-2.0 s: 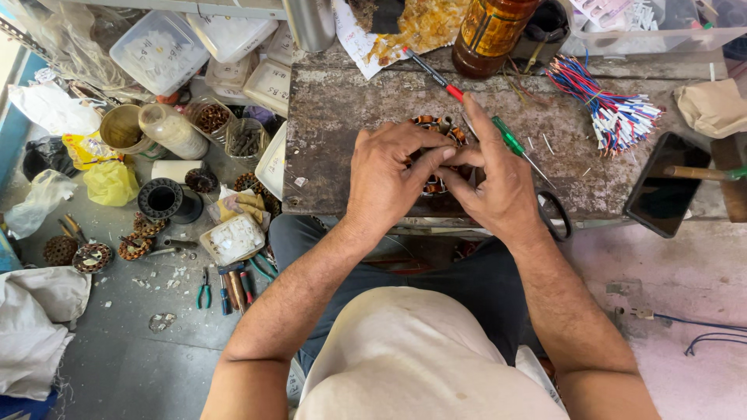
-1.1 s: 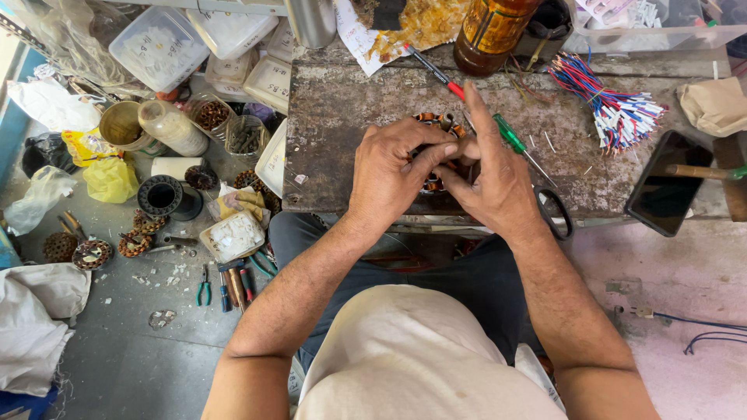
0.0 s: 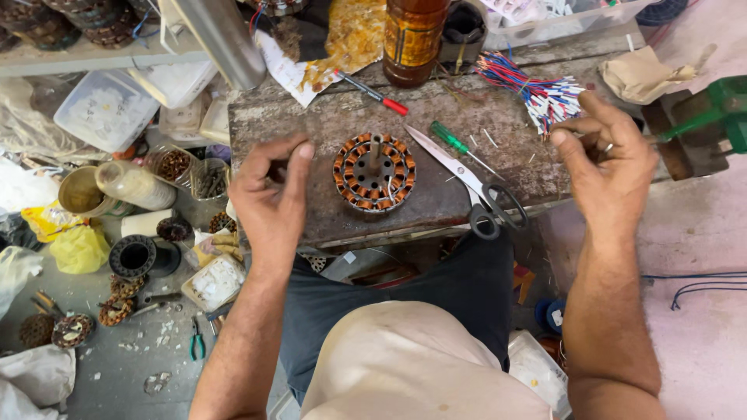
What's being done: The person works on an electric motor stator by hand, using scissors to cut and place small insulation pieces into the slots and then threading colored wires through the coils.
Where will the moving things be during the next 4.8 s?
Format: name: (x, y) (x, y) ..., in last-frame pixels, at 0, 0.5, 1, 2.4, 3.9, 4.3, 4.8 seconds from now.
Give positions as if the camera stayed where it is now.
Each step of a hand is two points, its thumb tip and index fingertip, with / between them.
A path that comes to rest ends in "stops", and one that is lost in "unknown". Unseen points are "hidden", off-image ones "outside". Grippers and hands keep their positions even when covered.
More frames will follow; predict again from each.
black-handled scissors: (465, 176) (465, 176) (465, 176) (465, 176) (470, 203) (386, 223) (361, 219)
thin white insulation sleeve: hidden hidden hidden hidden (366, 177) (350, 175) (325, 179)
left hand: (311, 150)/(305, 145) (306, 186)/(302, 178) (303, 189)/(300, 179) (314, 183)/(310, 173) (362, 189)/(351, 181) (349, 189)/(335, 186) (326, 190)/(315, 189)
right hand: (555, 135)/(586, 99) outside (477, 7)/outside outside (467, 260)/(472, 202) (405, 299)/(389, 223) (389, 290)/(372, 216)

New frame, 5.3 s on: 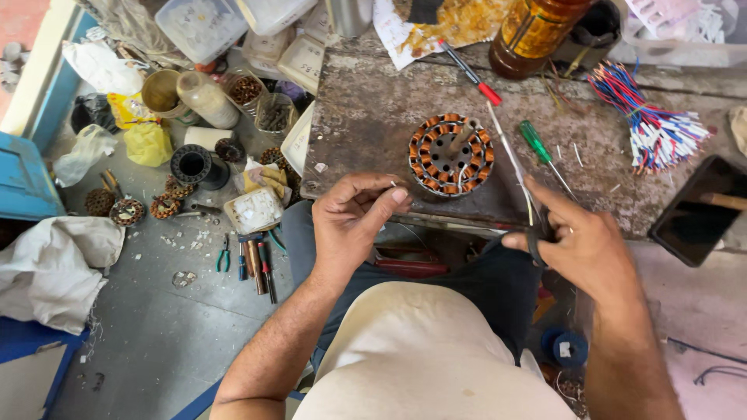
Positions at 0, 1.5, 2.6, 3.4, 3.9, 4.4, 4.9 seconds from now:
copper-wound motor stator: (451, 155) (449, 152) (438, 164) stops
thin white insulation sleeve: (393, 184) (483, 178) hidden (480, 159) (472, 158) stops
left hand: (397, 196)/(392, 186) (441, 178)/(430, 164) (452, 180)/(450, 168) stops
right hand: (511, 246)/(527, 182) (479, 187)/(485, 170) (463, 166)/(471, 160) (482, 161)/(495, 141) (467, 165)/(482, 136) (463, 165)/(490, 122) (466, 164)/(515, 106)

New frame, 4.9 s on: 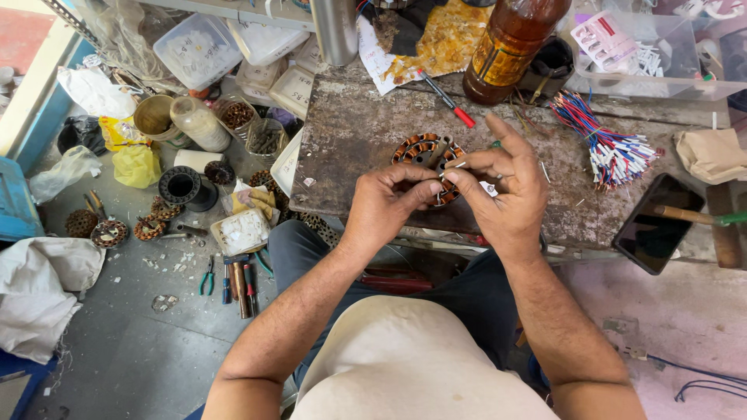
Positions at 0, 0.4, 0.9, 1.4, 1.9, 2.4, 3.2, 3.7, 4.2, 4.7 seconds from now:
copper-wound motor stator: (428, 169) (425, 168) (429, 167) (432, 166) (431, 161) (432, 161) (443, 165) (444, 168) (457, 217) (457, 217)
thin white insulation sleeve: (454, 168) (447, 170) (442, 173) hidden hidden hidden (430, 189) stops
left hand: (436, 186)/(435, 180) (433, 188)/(431, 183) (432, 189)/(426, 159) (428, 187)/(433, 157) (439, 166)/(441, 157) (438, 165)/(439, 152) (434, 132)/(433, 129) (427, 126)/(426, 122) (454, 222)/(449, 211) (586, 185)/(595, 156)
right hand: (451, 172)/(492, 118) (443, 175)/(484, 114) (436, 182)/(474, 111) (434, 187)/(476, 108) (426, 191)/(448, 113) (426, 193)/(453, 113) (433, 210)/(437, 182) (429, 219)/(434, 189) (627, 176)/(642, 169) (617, 173)/(629, 172)

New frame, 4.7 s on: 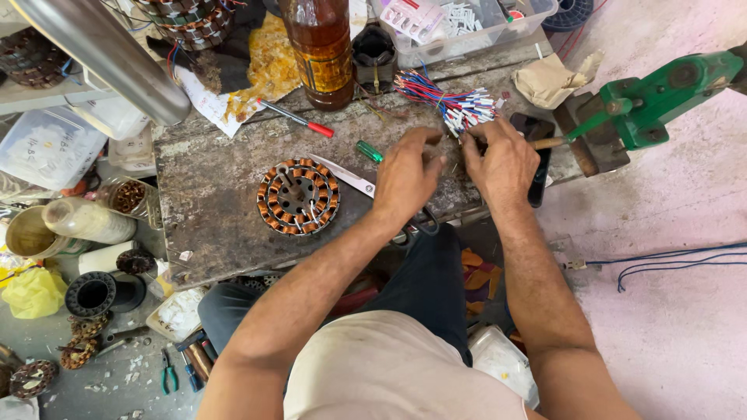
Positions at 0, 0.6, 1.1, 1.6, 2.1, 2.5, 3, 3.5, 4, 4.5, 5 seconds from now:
small set of red, blue and white lead wires: hidden (482, 150) (460, 221) (344, 282) (323, 294) (328, 303) (338, 301) (319, 296) (303, 285) (301, 247) (305, 231)
left hand: (441, 160)/(437, 133) (436, 131)/(454, 98) (426, 204)/(437, 184) (346, 249)/(371, 241) (339, 274)/(348, 278) (336, 269)/(353, 263) (327, 263)/(341, 269) (335, 272)/(333, 275) (305, 254)/(306, 258) (319, 242)/(316, 239) (318, 227)/(317, 218)
right hand: (466, 138)/(475, 134) (500, 174)/(511, 171) (477, 271)/(485, 270) (406, 313)/(397, 287) (341, 271)/(334, 256) (350, 254)/(349, 250) (349, 271)/(342, 268) (362, 242)/(364, 237) (366, 226)/(367, 191) (336, 229)/(328, 216) (332, 224)/(334, 216)

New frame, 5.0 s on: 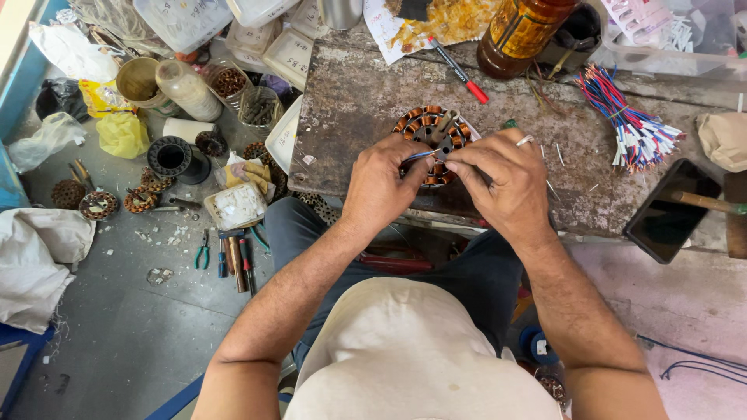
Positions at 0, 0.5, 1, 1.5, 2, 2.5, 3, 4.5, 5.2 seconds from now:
black-handled scissors: (477, 139) (477, 139) (477, 139) (477, 139) (477, 139) (477, 139) (477, 139) (477, 139) (506, 182)
right hand: (448, 165)/(454, 157) (451, 153)/(454, 142) (448, 152)/(453, 144) (442, 180)/(447, 168) (446, 178)/(451, 167) (448, 172)/(452, 162) (447, 172)/(452, 159) (449, 159)/(454, 147) (513, 242)/(518, 197)

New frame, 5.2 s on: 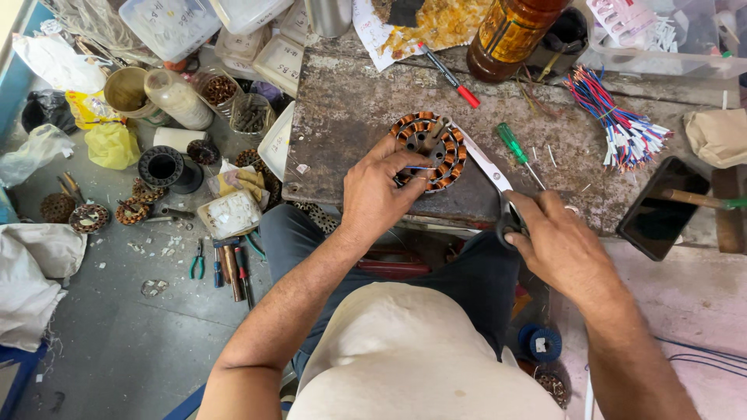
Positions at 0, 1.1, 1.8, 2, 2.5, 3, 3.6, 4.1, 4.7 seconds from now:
black-handled scissors: (500, 181) (520, 212) (520, 211) (520, 212) (542, 211) (509, 180) (504, 175) stops
right hand: (508, 240)/(512, 195) (523, 269)/(530, 204) (522, 265)/(529, 204) (522, 266)/(528, 205) (532, 273)/(551, 197) (515, 249)/(508, 179) (441, 175)/(445, 165) (446, 163)/(445, 179) (443, 173)/(449, 170)

